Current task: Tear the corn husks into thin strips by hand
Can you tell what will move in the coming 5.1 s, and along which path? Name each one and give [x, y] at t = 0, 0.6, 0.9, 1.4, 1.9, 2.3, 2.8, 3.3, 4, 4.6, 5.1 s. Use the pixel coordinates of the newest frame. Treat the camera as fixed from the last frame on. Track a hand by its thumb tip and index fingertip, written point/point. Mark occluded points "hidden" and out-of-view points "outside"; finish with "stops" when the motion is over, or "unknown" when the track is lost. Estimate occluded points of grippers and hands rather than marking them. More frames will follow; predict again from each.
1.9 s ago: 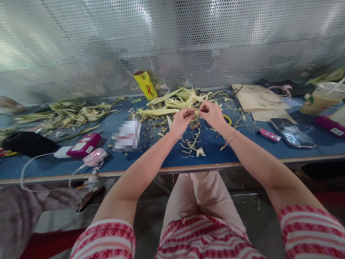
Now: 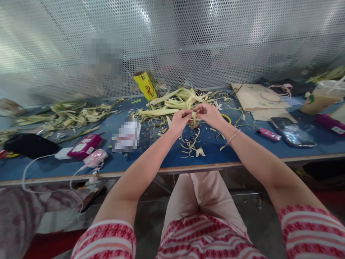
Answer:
left hand: [195, 114]/[194, 113] [193, 115]/[194, 112] [194, 113]/[192, 113] [192, 111]/[189, 113] [188, 110]/[187, 111] [186, 109]/[184, 110] [189, 110]/[187, 111] [191, 111]/[188, 115] [190, 109]/[186, 114] [193, 109]/[188, 113] [187, 106]/[184, 111]
right hand: [195, 116]/[195, 111] [197, 116]/[199, 107] [197, 115]/[199, 106] [197, 106]/[199, 114] [194, 107]/[197, 119] [194, 108]/[193, 117] [192, 110]/[193, 115] [195, 107]/[193, 113] [192, 109]/[192, 117] [193, 108]/[193, 114] [192, 107]/[191, 112]

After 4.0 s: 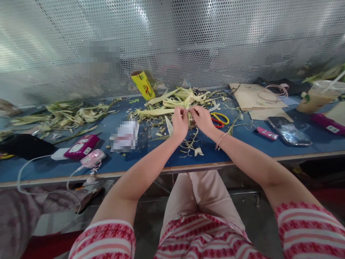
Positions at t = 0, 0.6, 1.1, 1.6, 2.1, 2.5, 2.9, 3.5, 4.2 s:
right hand: [190, 109]/[190, 116] [191, 108]/[192, 114] [190, 107]/[190, 112] [196, 101]/[196, 106] [200, 97]/[199, 101] [194, 102]/[197, 108] [196, 105]/[196, 109] [190, 107]/[190, 111] [192, 105]/[191, 108]

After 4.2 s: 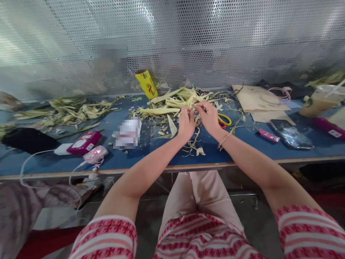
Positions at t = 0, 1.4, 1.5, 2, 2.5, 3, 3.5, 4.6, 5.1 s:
left hand: [192, 109]/[191, 113] [187, 104]/[186, 108] [187, 104]/[186, 107] [181, 102]/[180, 105] [192, 108]/[186, 107] [192, 104]/[189, 114] [189, 104]/[186, 111] [184, 104]/[184, 102] [194, 105]/[193, 108]
right hand: [195, 105]/[194, 108] [198, 102]/[198, 103] [197, 102]/[198, 103] [194, 104]/[195, 116] [195, 108]/[197, 114] [192, 109]/[194, 112] [189, 111]/[193, 114] [196, 104]/[201, 108] [194, 109]/[198, 108]

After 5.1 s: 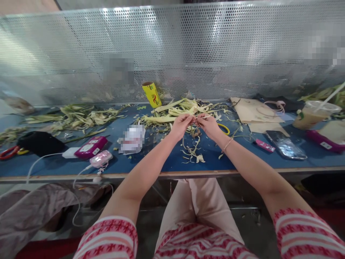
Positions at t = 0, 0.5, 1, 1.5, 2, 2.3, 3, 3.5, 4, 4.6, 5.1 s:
small pale green corn husk strip: [194, 118] [192, 119] [193, 119] [194, 120] [194, 120] [194, 121] [195, 122] [197, 124] stops
left hand: [195, 115]/[194, 118] [194, 116]/[190, 121] [194, 116]/[189, 122] [195, 121]/[194, 121] [193, 117]/[190, 122] [191, 118]/[189, 122] [197, 121]/[195, 125] [197, 119]/[194, 126] [199, 121]/[195, 128] [194, 119]/[193, 125] [195, 119]/[193, 126]
right hand: [195, 118]/[198, 117] [193, 123]/[194, 122] [194, 122]/[193, 123] [195, 121]/[196, 121] [191, 126]/[194, 122] [196, 119]/[196, 119] [193, 120]/[194, 115] [193, 119]/[196, 125] [195, 119]/[197, 118] [192, 125]/[195, 123] [193, 126]/[196, 124]

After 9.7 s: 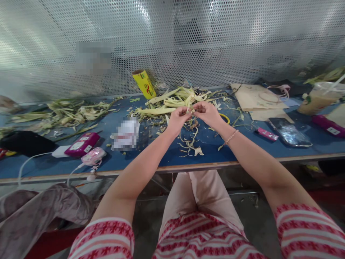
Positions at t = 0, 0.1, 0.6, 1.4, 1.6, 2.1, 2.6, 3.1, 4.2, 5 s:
right hand: [190, 114]/[193, 109] [190, 114]/[192, 109] [190, 113]/[194, 112] [195, 106]/[197, 110] [195, 104]/[196, 109] [194, 106]/[197, 110] [194, 107]/[197, 109] [193, 107]/[197, 109] [194, 101]/[199, 105] [193, 105]/[197, 107]

